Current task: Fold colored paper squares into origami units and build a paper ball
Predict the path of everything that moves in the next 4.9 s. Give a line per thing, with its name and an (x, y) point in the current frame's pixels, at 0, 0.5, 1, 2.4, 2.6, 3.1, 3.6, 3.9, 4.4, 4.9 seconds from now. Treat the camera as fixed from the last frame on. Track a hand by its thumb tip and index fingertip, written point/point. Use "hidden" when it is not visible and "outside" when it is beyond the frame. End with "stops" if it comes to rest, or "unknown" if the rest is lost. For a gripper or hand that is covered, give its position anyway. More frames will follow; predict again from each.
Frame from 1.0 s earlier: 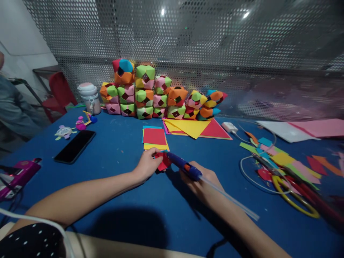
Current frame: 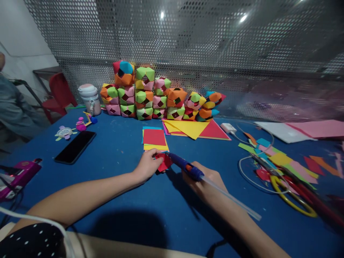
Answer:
red and blue origami piece: (164, 162) (164, 162) (164, 162) (164, 161) (165, 162) (172, 175) (172, 173) (172, 174) (173, 178) (173, 179)
blue hot glue gun: (188, 167) (189, 167) (188, 167) (203, 152) stops
left hand: (165, 158)/(164, 158) (164, 158)/(164, 158) (164, 158)/(164, 158) (165, 158)/(163, 156) (166, 159)/(164, 155) (175, 168)/(173, 166) (171, 163)/(173, 166) (171, 164)/(173, 167) (175, 168)/(178, 169) (173, 169)/(174, 170)
right hand: (185, 173)/(188, 178) (186, 173)/(189, 177) (185, 172)/(189, 176) (200, 160)/(209, 171) (201, 172)/(213, 183) (176, 165)/(179, 169) (178, 167)/(177, 169) (177, 166)/(177, 170) (178, 167)/(179, 168) (177, 168)/(175, 173)

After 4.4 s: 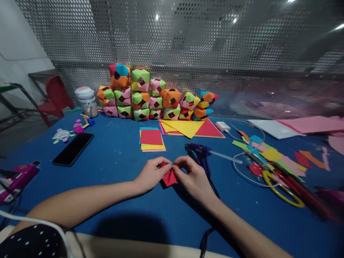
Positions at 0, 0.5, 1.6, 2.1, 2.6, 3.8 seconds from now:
red and blue origami piece: (169, 176) (170, 177) (167, 168) (164, 162) stops
blue hot glue gun: (199, 152) (199, 152) (199, 152) (199, 152) hidden (184, 163)
left hand: (171, 166)/(174, 167) (169, 167)/(171, 168) (168, 162)/(167, 166) (166, 158)/(166, 158) (163, 156)/(163, 155) (163, 157)/(165, 160)

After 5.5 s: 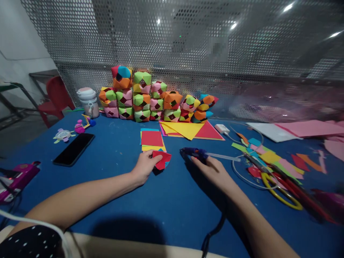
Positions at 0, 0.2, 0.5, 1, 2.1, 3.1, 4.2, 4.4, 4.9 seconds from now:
red and blue origami piece: (162, 159) (162, 161) (168, 166) (173, 174) (170, 177) (173, 179) (171, 169) stops
left hand: (164, 156)/(164, 155) (165, 157)/(164, 156) (170, 162)/(168, 161) (173, 165)/(172, 164) (175, 167)/(174, 167) (171, 168)/(172, 170) (171, 166)/(167, 165) (172, 164)/(170, 165) (171, 163)/(170, 165)
right hand: (192, 157)/(195, 164) (198, 165)/(208, 175) (187, 168)/(192, 176) (177, 165)/(177, 170) (178, 168)/(176, 168) (176, 168)/(171, 171) (177, 164)/(175, 168) (175, 166)/(173, 166) (177, 164)/(174, 168)

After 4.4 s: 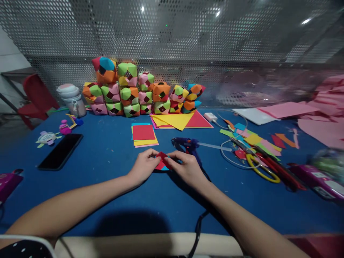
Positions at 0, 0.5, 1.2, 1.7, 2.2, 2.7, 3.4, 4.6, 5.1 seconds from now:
red and blue origami piece: (162, 162) (161, 163) (161, 165) (160, 166) (158, 162) (159, 166) (160, 162) (166, 155) (147, 146)
left hand: (163, 158)/(162, 158) (162, 156)/(162, 158) (163, 158)/(161, 162) (161, 155)/(164, 159) (157, 151)/(159, 154) (161, 155)/(163, 156) (159, 155)/(156, 155) (162, 155)/(159, 150) (150, 147)/(151, 141)
right hand: (167, 159)/(165, 159) (168, 157)/(166, 160) (167, 159)/(166, 163) (166, 159)/(166, 164) (167, 157)/(165, 159) (167, 157)/(165, 161) (165, 159)/(166, 163) (170, 151)/(169, 157) (166, 160)/(165, 159)

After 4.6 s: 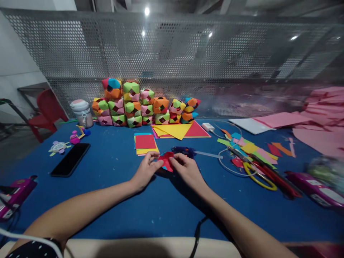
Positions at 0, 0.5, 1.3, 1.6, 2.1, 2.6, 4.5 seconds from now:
red and blue origami piece: (167, 162) (149, 154) (141, 155) (136, 146) (123, 132) (122, 133) (118, 133)
blue hot glue gun: (185, 152) (185, 152) hidden hidden (193, 149) (195, 151) (195, 151)
left hand: (163, 162)/(161, 157) (152, 155)/(153, 149) (143, 159)/(145, 150) (136, 148)/(140, 141) (125, 133)/(125, 128) (124, 135)/(122, 128) unknown
right hand: (170, 159)/(170, 164) (167, 166)/(166, 166) unknown

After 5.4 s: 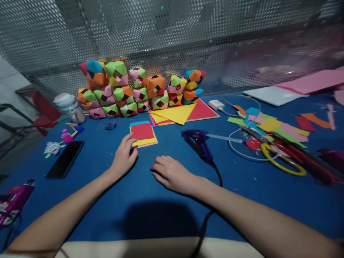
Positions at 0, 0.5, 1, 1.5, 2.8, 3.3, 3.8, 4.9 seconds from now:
red paper square: (142, 131) (142, 131) (143, 138) (139, 137) (139, 142) (134, 137) stops
yellow paper square: hidden hidden hidden (148, 141) (154, 151) (156, 165) (161, 165) (168, 170)
left hand: (136, 148)/(139, 141) (138, 150)/(141, 144) (137, 149)/(139, 150) (133, 149)/(136, 150) (130, 152)/(134, 148) (136, 149)/(139, 145) (152, 163)/(154, 159) (152, 165)/(156, 161)
right hand: (154, 173)/(152, 171) (153, 173)/(152, 172) (153, 173)/(152, 173) (156, 172)/(155, 172) (169, 157)/(168, 159) (179, 165)/(173, 164) (184, 160)/(174, 155) (173, 162)/(175, 161)

